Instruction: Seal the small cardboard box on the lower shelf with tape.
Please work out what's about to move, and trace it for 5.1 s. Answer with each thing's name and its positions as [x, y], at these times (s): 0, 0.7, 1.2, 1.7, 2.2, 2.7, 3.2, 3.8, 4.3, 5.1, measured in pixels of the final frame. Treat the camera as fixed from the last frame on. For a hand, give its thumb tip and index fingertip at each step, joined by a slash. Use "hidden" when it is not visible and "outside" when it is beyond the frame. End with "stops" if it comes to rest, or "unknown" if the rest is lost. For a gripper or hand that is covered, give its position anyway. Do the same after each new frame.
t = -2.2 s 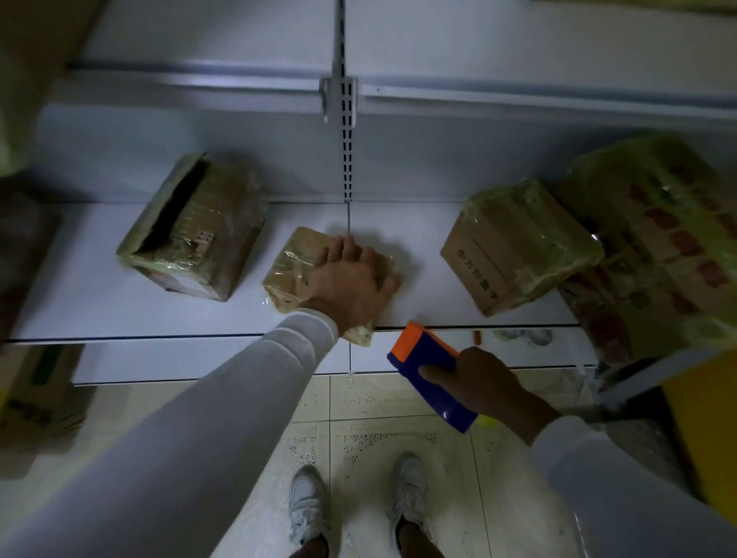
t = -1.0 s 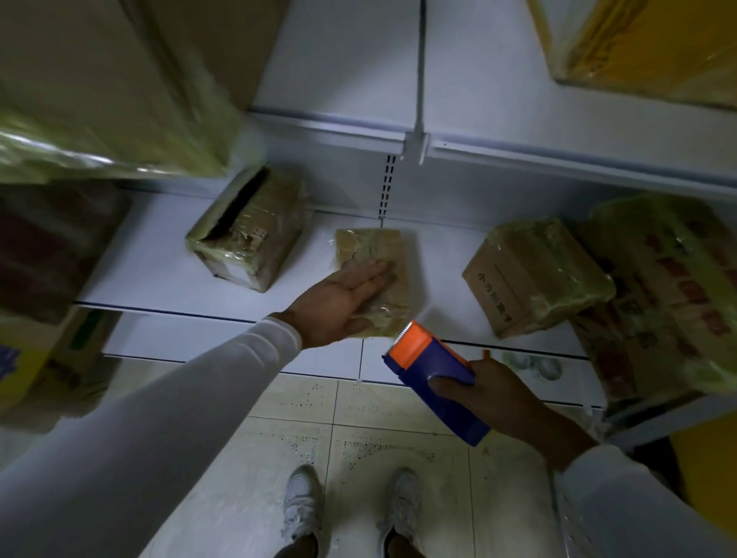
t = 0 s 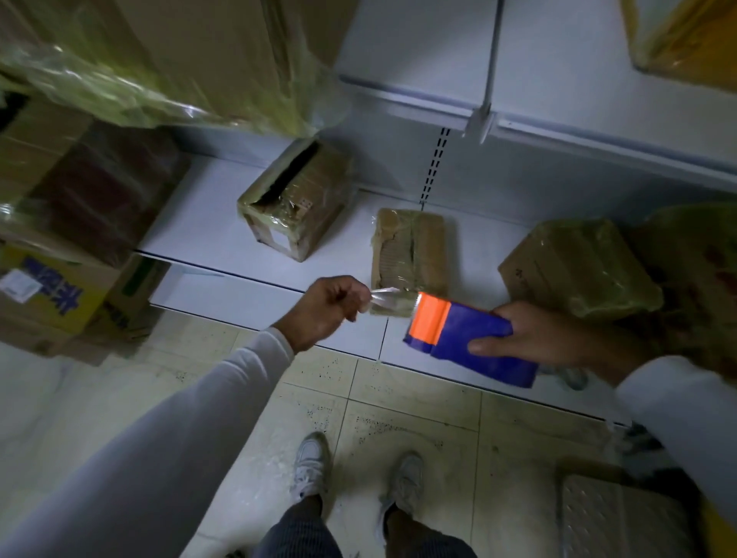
blue and orange tape dispenser: [471, 338] [481, 305] [473, 307] [469, 313] [483, 324] [474, 352] [485, 372] [489, 373] [493, 380] [456, 376]
left hand: [361, 296]/[368, 303] [369, 285]/[353, 271] [382, 295]/[384, 260] [404, 289]/[421, 259] [418, 296]/[422, 260] [447, 299]/[443, 252] [422, 297]/[432, 268] [366, 279]/[401, 260] [421, 306]/[421, 262] [401, 319]/[410, 320]
right hand: [468, 344]/[484, 350] [471, 305]/[495, 312] [463, 307]/[482, 313] [461, 310]/[479, 327] [468, 318]/[495, 332] [461, 342]/[491, 360] [475, 364]/[504, 385] [479, 363]/[512, 385] [483, 373]/[517, 398] [453, 385]/[476, 395]

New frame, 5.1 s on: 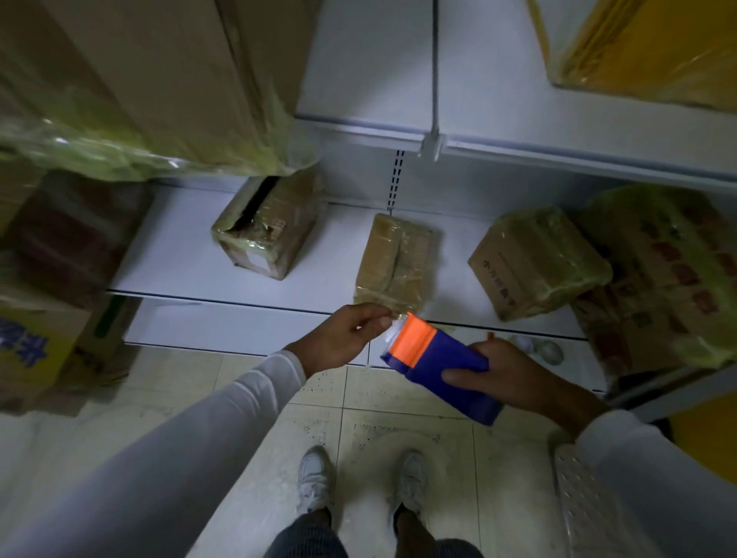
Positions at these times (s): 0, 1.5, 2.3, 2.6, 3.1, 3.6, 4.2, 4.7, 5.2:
blue and orange tape dispenser: [443, 367] [461, 321] [460, 321] [455, 322] [466, 330] [477, 346] [482, 359] [485, 347] [460, 343]
left hand: [386, 322]/[394, 321] [350, 281]/[339, 269] [379, 290]/[375, 262] [398, 295]/[414, 267] [405, 292]/[413, 256] [428, 289]/[412, 250] [425, 283]/[416, 243] [399, 300]/[397, 253] [368, 288]/[364, 250]
right hand: [441, 376]/[464, 382] [452, 322]/[475, 330] [451, 320]/[471, 331] [446, 322]/[470, 330] [451, 325]/[481, 338] [464, 338]/[489, 353] [471, 354]/[499, 369] [477, 342]/[492, 356] [449, 339]/[473, 359]

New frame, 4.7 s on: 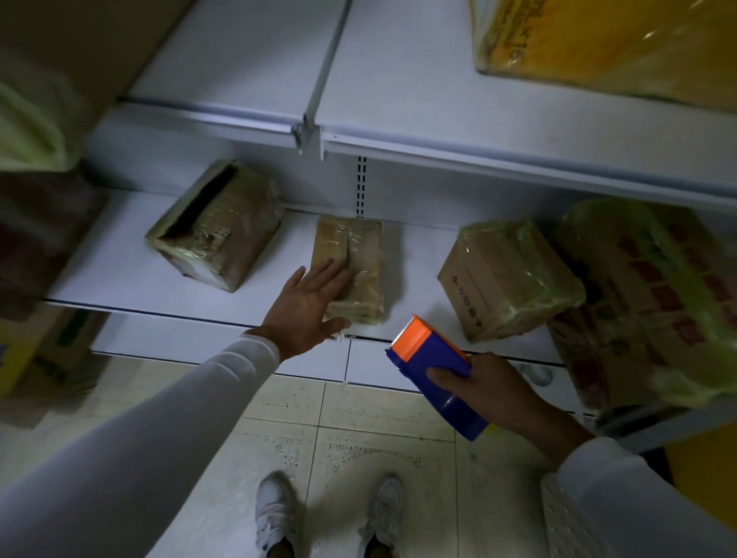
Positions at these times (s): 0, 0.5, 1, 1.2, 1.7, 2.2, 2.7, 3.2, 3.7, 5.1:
blue and orange tape dispenser: [438, 376] [403, 373] [207, 355] [194, 358] [242, 371] [174, 370] [104, 384] [69, 377] [71, 373] [107, 337]
small oblong cardboard box with white label: [215, 225] [215, 225] [215, 225] [212, 227] [215, 223] [156, 273] [121, 271] [39, 237] stops
left hand: [348, 319]/[347, 267] [310, 305]/[308, 262] [135, 290]/[138, 250] [160, 272]/[150, 233] [213, 265]/[184, 223] [102, 319]/[124, 243] [91, 289]/[116, 227] [80, 314]/[109, 306] [71, 327]/[104, 325] [56, 224]/[41, 241]
right hand: [427, 370]/[446, 386] [390, 368]/[418, 391] [183, 353]/[218, 363] [160, 353]/[221, 373] [236, 364]/[257, 394] [161, 363]/[190, 388] [107, 376]/[113, 413] [36, 383]/[100, 401] [50, 381]/[91, 389] [60, 336]/[140, 358]

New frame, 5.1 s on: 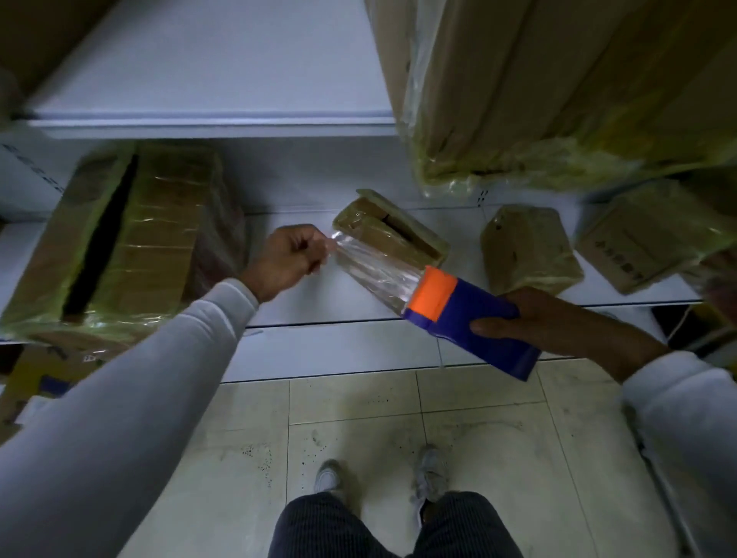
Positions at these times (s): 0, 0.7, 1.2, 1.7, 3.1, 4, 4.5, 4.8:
blue and orange tape dispenser: [473, 322] [471, 263] [456, 278] [459, 275] [392, 291] [425, 329] [435, 373] [450, 367]
small oblong cardboard box with white label: [388, 244] [388, 244] [388, 244] [388, 244] [326, 278] [327, 276] [336, 259] [352, 265]
left hand: [331, 244]/[326, 261] [359, 183]/[360, 182] [340, 193]/[343, 197] [337, 214]/[336, 220] [317, 244]/[318, 211] [356, 268]/[355, 243] [382, 291]/[362, 241] [361, 306]/[375, 248]
right hand: [464, 324]/[482, 338] [464, 251]/[466, 263] [443, 270]/[452, 274] [446, 266]/[453, 280] [379, 287]/[389, 304] [407, 321]/[426, 337] [420, 367]/[448, 379] [442, 364]/[468, 376]

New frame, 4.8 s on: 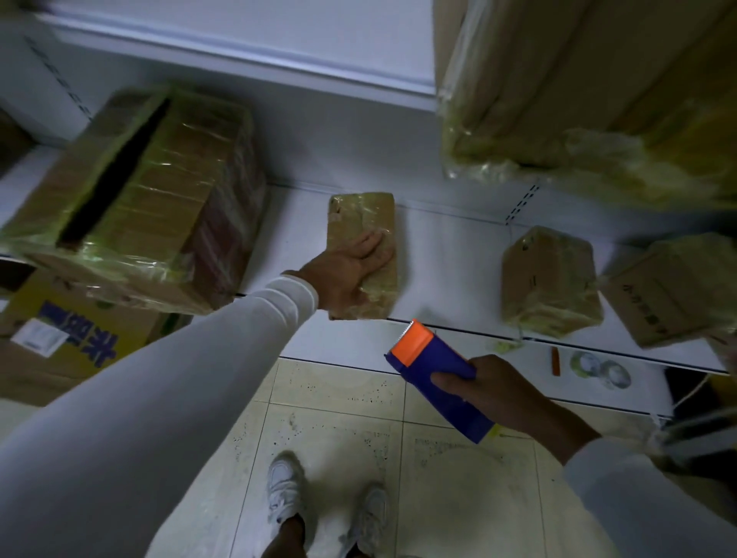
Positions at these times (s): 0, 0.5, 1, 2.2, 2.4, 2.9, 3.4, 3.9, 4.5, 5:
blue and orange tape dispenser: [440, 381] [407, 372] [382, 367] [473, 299] [455, 295] [444, 302] [431, 313] [446, 338] [426, 362] [429, 376]
left hand: [363, 298]/[389, 242] [344, 291]/[350, 281] [337, 314]/[349, 320] [305, 276]/[312, 286] [316, 289]/[324, 288] [337, 281]/[326, 273] [336, 287]/[329, 249] [364, 290]/[380, 254] [384, 301]/[379, 262] [342, 295]/[369, 250]
right hand: [432, 376]/[457, 395] [401, 372]/[425, 391] [377, 375]/[390, 378] [469, 297]/[500, 299] [447, 296]/[476, 304] [434, 304]/[466, 309] [419, 315]/[444, 321] [437, 339]/[468, 356] [413, 351]/[446, 365] [420, 367]/[453, 388]

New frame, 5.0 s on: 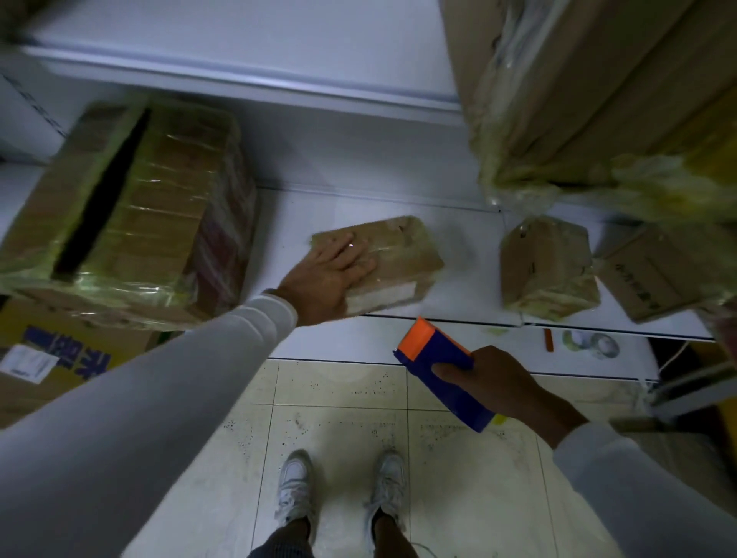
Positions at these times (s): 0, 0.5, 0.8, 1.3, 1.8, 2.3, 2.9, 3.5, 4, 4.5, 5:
blue and orange tape dispenser: [444, 374] [439, 400] [434, 388] [414, 395] [392, 388] [443, 352] [448, 323] [437, 318] [422, 325] [436, 334] [435, 361]
small oblong cardboard box with white label: [374, 265] [347, 252] [364, 257] [363, 257] [363, 257] [363, 257] [363, 257] [358, 250] [358, 249] [357, 247] [353, 242]
left hand: [349, 300]/[373, 253] [371, 309]/[360, 257] [337, 297]/[360, 253] [352, 320]/[362, 307] [339, 352]/[349, 357] [301, 284]/[303, 293] [314, 293]/[303, 284] [325, 285]/[334, 253] [366, 293]/[380, 262] [370, 292]/[379, 254] [384, 292]/[375, 242]
right hand: [434, 366]/[469, 385] [429, 391]/[460, 413] [426, 384]/[450, 404] [405, 398]/[425, 408] [388, 394]/[397, 393] [438, 352]/[453, 362] [432, 324]/[460, 336] [428, 321]/[448, 328] [409, 329]/[435, 340] [422, 328]/[456, 343] [423, 351]/[453, 370]

